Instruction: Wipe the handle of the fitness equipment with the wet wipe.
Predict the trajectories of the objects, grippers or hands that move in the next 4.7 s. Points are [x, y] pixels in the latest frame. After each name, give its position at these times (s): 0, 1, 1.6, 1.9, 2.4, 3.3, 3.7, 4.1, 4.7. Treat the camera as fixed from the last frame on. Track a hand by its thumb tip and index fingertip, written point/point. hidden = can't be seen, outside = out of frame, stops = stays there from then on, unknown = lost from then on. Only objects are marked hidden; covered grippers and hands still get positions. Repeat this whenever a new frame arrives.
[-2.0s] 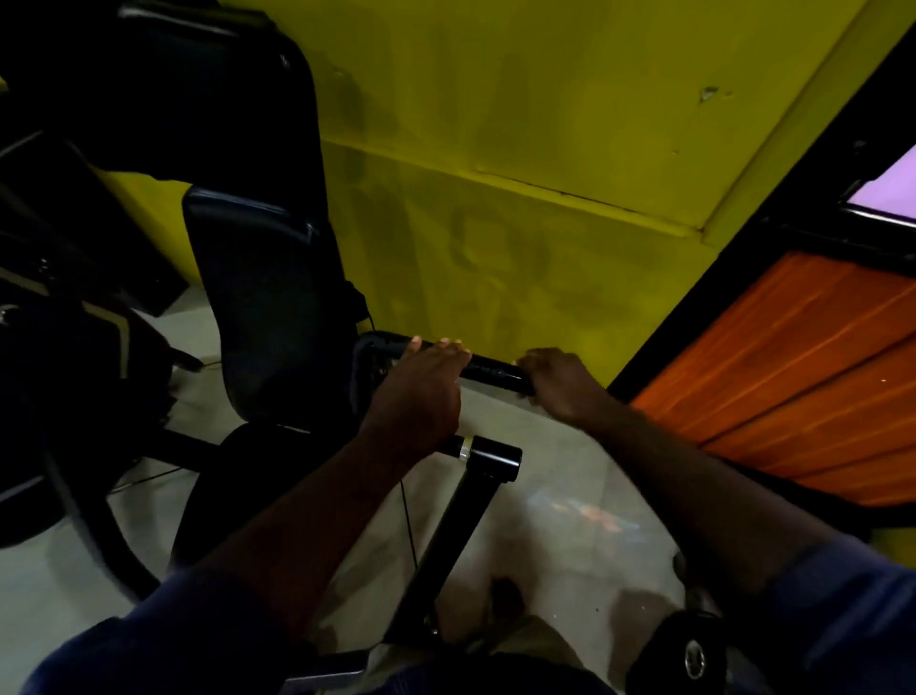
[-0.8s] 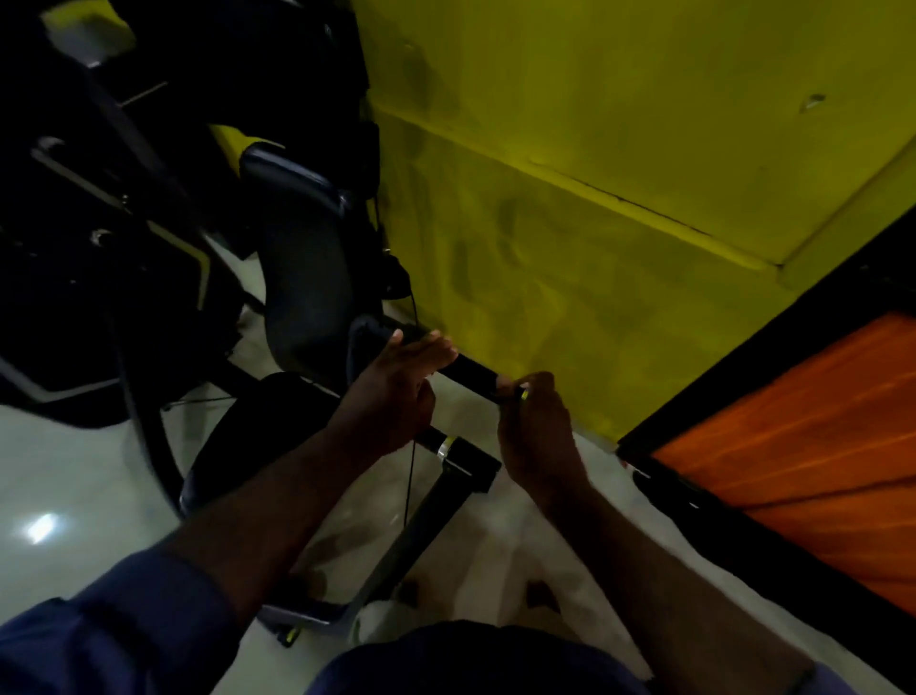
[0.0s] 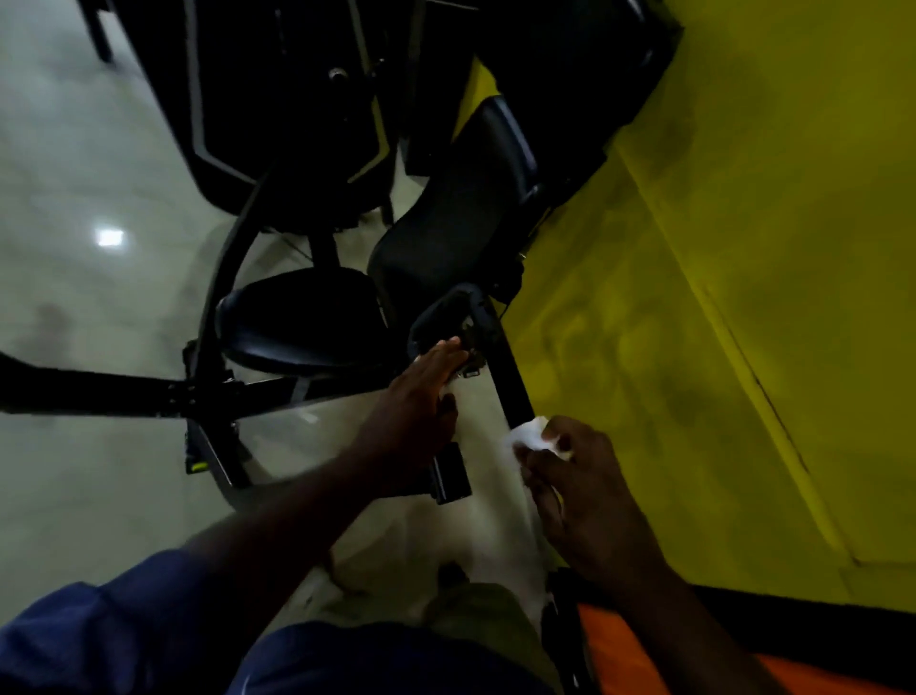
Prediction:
white wet wipe: [534, 437] [476, 339] [462, 315] [482, 348] [496, 312] [517, 372] [503, 328] [443, 308] [417, 348]
left hand: [446, 401]/[462, 353] [444, 446]/[425, 419] [448, 433]/[435, 420] [445, 435]/[433, 422] [503, 417]/[489, 398] [529, 453]/[501, 423] [508, 375]/[475, 341] [501, 349]/[475, 332] [500, 357]/[480, 348]
right hand: [532, 469]/[511, 445] [481, 344]/[478, 347] [463, 315]/[460, 306] [482, 350]/[481, 352] [499, 316]/[494, 303] [515, 367]/[502, 360] [523, 328]/[506, 321] [431, 311]/[434, 310] [421, 346]/[414, 349]

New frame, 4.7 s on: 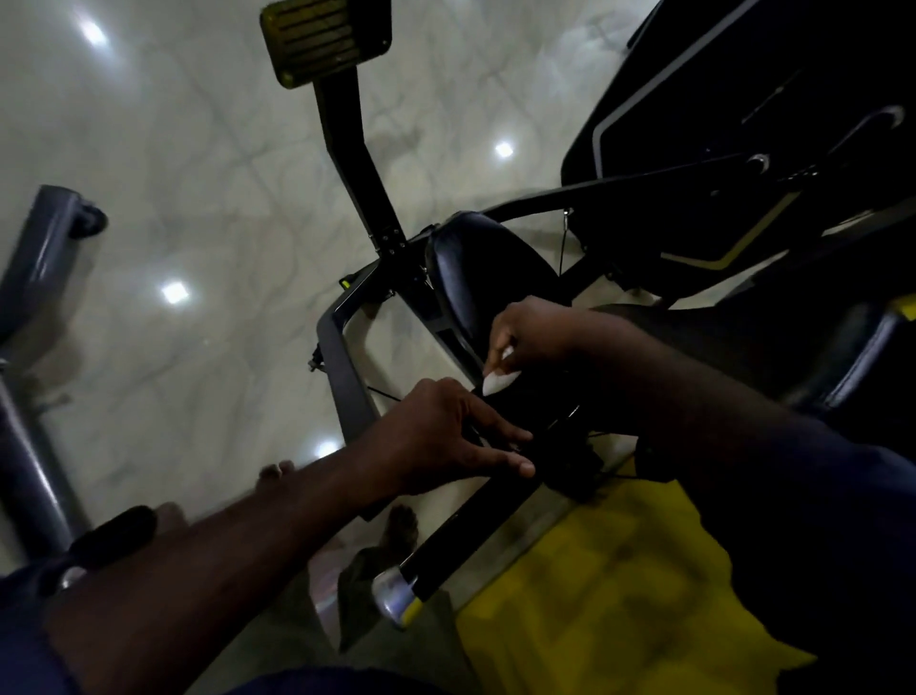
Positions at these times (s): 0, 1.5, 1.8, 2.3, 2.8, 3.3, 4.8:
white wet wipe: [499, 378] [534, 397] [537, 399] [607, 434] [474, 396] [508, 377] [458, 430]
left hand: [523, 470]/[525, 442] [499, 369]/[513, 363] [486, 348]/[517, 347] [575, 381]/[606, 383] [553, 355]/[607, 391] [521, 365]/[615, 396] [521, 344]/[615, 397]
right hand: [504, 382]/[496, 377] [521, 402]/[518, 393] [542, 411]/[538, 399] [566, 445]/[607, 420] [471, 416]/[479, 402] [460, 377]/[509, 393] [466, 430]/[475, 438]

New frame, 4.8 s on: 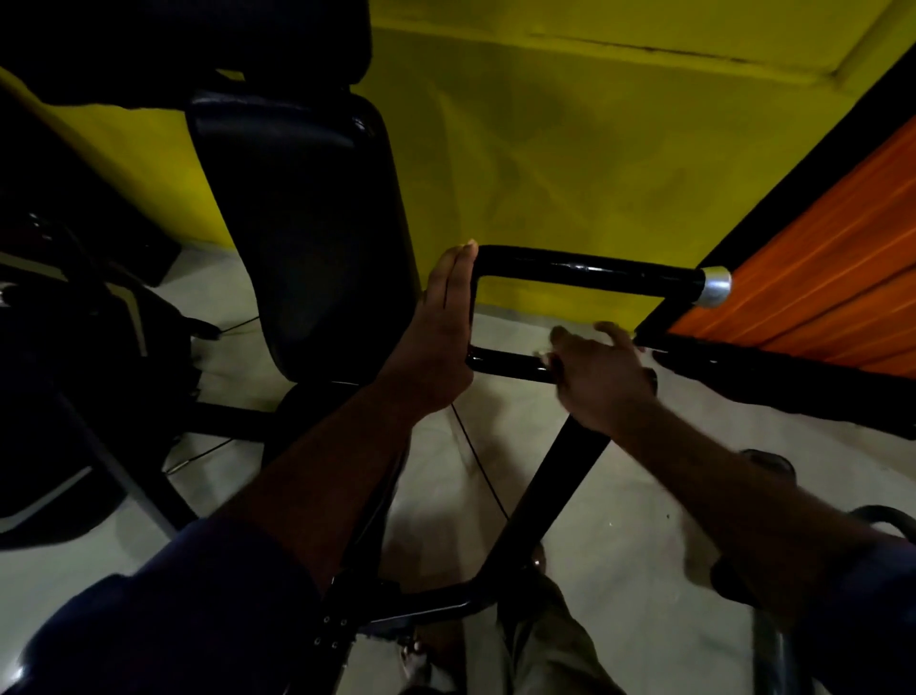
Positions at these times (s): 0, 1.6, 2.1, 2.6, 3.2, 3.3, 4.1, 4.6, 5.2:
white wet wipe: [545, 358] [543, 369] [525, 365] [523, 359] [537, 253] [618, 270] [575, 286] [691, 285] [685, 295]
left hand: [449, 358]/[460, 249] [460, 356]/[461, 250] [493, 336]/[489, 259] unknown
right hand: [541, 352]/[539, 342] [537, 381]/[557, 367] [541, 380]/[543, 360] [545, 370]/[516, 352] [582, 276]/[563, 242] [652, 286]/[635, 244] [586, 270]/[586, 248] [688, 258]/[677, 279] [699, 241]/[689, 271]

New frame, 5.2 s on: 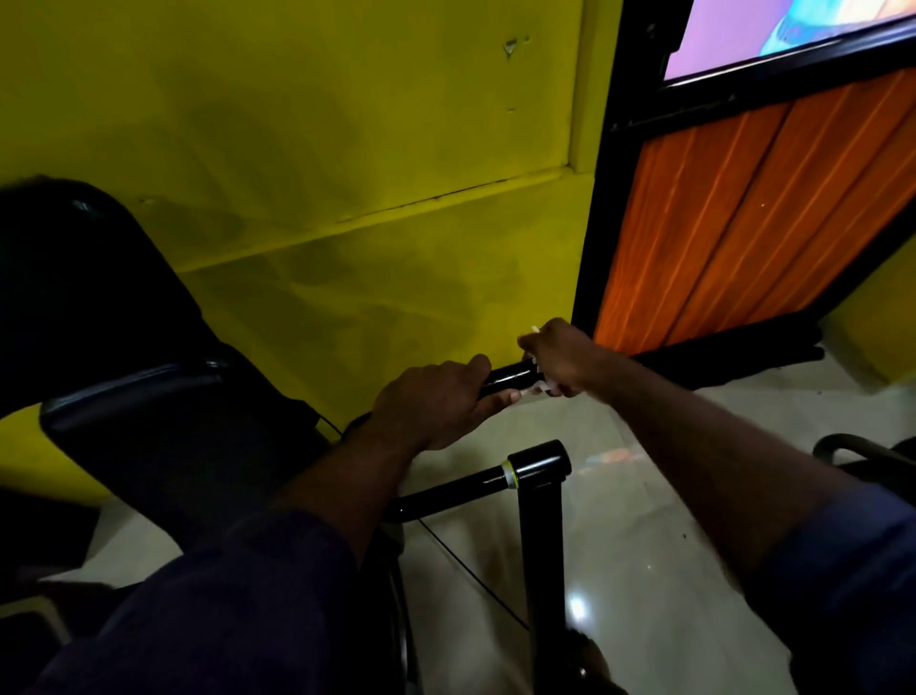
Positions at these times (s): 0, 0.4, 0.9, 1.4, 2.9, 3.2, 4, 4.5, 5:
white wet wipe: [541, 377] [540, 383] [547, 387] [607, 376] hidden hidden hidden outside hidden
left hand: [512, 396]/[473, 379] [511, 396]/[472, 377] [513, 396]/[474, 374] [539, 408]/[510, 360] unknown
right hand: [526, 333]/[534, 357] [532, 341]/[529, 357] [552, 341]/[545, 367] [630, 347]/[602, 370] unknown

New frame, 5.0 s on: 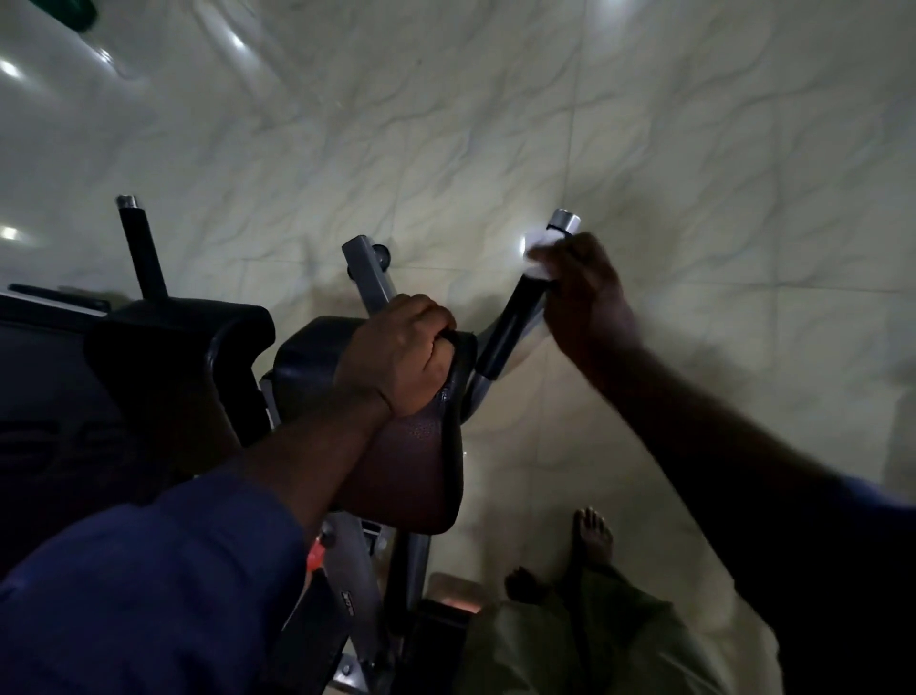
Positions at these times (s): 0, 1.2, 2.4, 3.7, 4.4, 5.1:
white wet wipe: [540, 251] [494, 358] [491, 360] [485, 327] [534, 221] [544, 233]
right hand: [541, 292]/[524, 279] [520, 359]/[504, 342] [492, 372]/[479, 352] [499, 345]/[496, 350] [537, 224]/[526, 231] [552, 226]/[548, 221]

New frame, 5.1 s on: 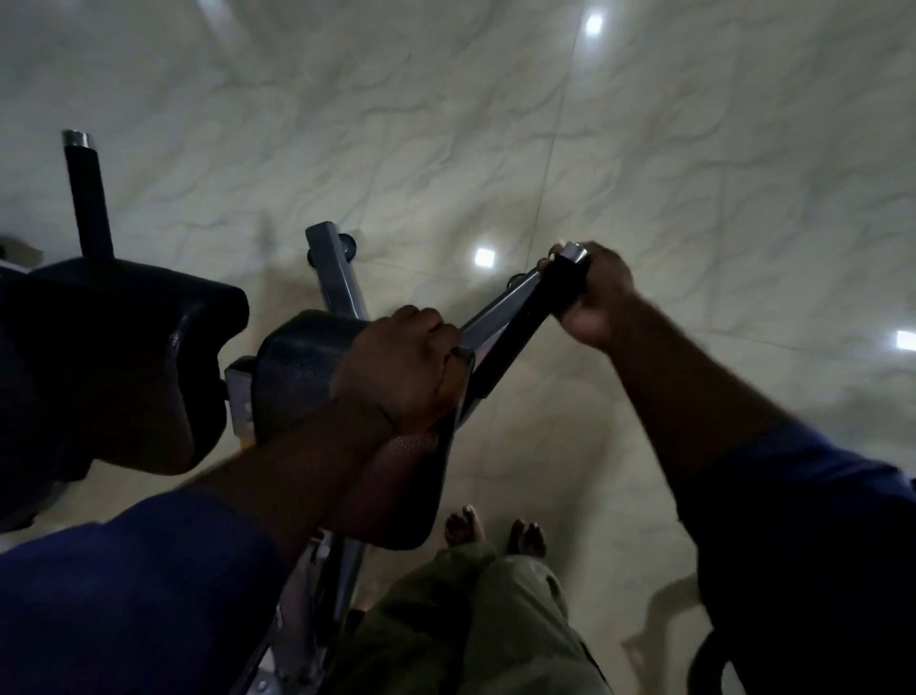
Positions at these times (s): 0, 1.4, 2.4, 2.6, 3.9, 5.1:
white wet wipe: [552, 258] [494, 354] [496, 362] [576, 253] [570, 239] [795, 144]
left hand: [454, 352]/[440, 357] [453, 357]/[443, 358] [449, 358]/[443, 357] [450, 357]/[443, 357] [450, 356]/[441, 357] [720, 175]/[671, 148]
right hand: [560, 253]/[559, 248] [518, 356]/[497, 348] [518, 373]/[486, 357] [592, 280]/[572, 257] [580, 242]/[567, 238] [808, 119]/[791, 116]

